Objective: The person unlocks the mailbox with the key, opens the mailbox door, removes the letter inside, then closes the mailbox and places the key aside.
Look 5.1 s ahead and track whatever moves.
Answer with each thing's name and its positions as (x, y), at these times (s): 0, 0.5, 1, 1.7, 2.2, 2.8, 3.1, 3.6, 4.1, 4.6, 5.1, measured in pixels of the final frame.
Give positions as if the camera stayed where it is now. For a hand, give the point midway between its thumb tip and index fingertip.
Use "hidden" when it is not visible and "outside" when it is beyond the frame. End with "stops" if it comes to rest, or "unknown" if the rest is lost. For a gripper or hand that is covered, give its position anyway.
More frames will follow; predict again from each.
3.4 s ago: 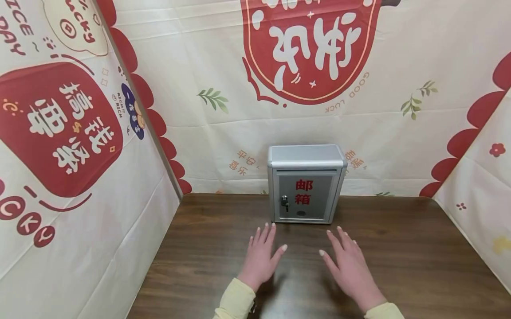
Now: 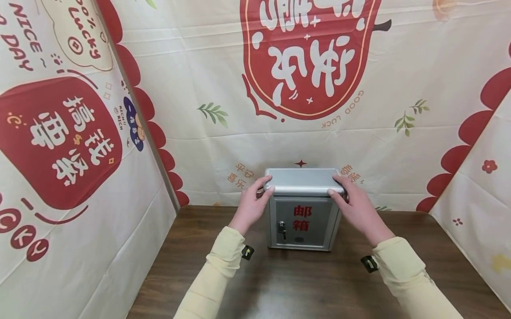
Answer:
silver metal mailbox: (303, 209) (303, 219) (305, 225) stops
small mailbox keys: (282, 229) (282, 229) (282, 229) (282, 229) (282, 229) (282, 229) (282, 229) (282, 229) (282, 229) (279, 239) (279, 238)
left hand: (281, 182) (280, 191) (281, 198) (281, 188) stops
right hand: (339, 183) (342, 195) (345, 203) (346, 203) (345, 201) (343, 207) (337, 212) (307, 234) (293, 253) stops

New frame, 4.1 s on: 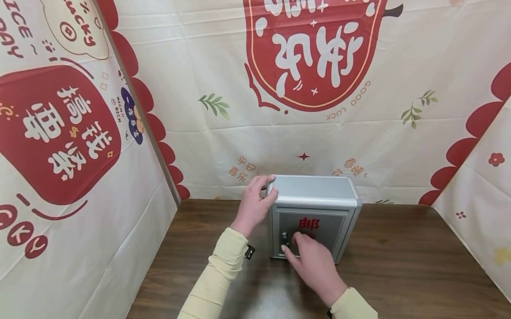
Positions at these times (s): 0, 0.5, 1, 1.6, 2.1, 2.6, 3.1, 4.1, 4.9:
right hand: (297, 248) (294, 248) (294, 246) (293, 245) (295, 248) (296, 250) (298, 257) (298, 225) (290, 230)

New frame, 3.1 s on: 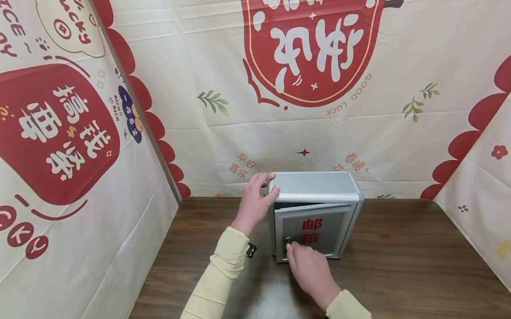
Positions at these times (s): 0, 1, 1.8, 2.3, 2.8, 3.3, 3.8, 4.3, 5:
small mailbox keys: (289, 242) hidden hidden hidden (343, 292) hidden hidden hidden hidden
right hand: (299, 253) (299, 222) (290, 227) (307, 252) (343, 270) (393, 271) (417, 261) (430, 256) (436, 250)

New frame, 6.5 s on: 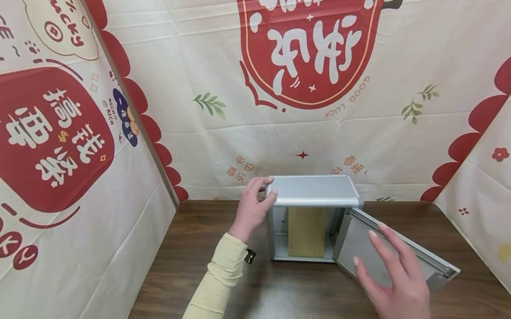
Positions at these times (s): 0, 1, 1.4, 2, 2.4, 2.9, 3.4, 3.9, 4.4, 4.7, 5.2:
right hand: (371, 247) (320, 234) (319, 231) (319, 226) (319, 225) (321, 225) (321, 223) (319, 226) (318, 227) (321, 226) (325, 228)

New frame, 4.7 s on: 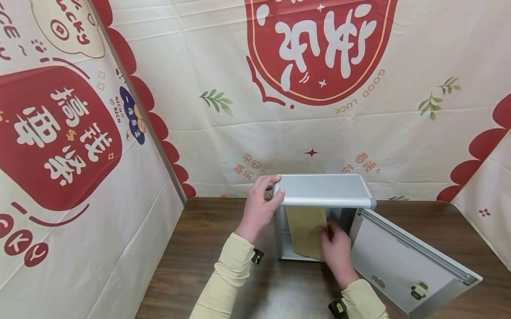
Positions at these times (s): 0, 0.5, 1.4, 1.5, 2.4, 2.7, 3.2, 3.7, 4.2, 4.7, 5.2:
brown paper envelope: (308, 232) (313, 235) (328, 256) (329, 258) (327, 299) (325, 307) (326, 306) (322, 296) (321, 295) (310, 296) (310, 296)
right hand: (330, 227) (335, 229) (355, 253) (356, 256) (337, 308) outside outside (330, 310) (326, 304) (331, 273) (366, 248)

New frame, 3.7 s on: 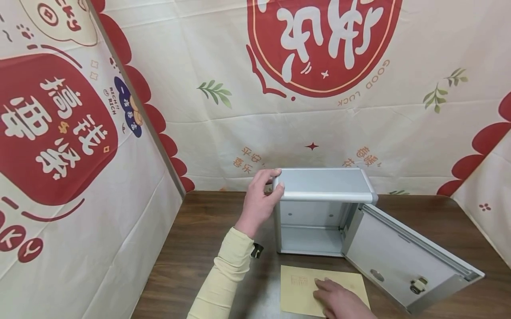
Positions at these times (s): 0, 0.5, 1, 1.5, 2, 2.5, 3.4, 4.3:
brown paper envelope: (323, 292) (322, 292) (311, 301) stops
right hand: (329, 304) (325, 298) (332, 269) (368, 244) (406, 241) (414, 251) (349, 276) (303, 241)

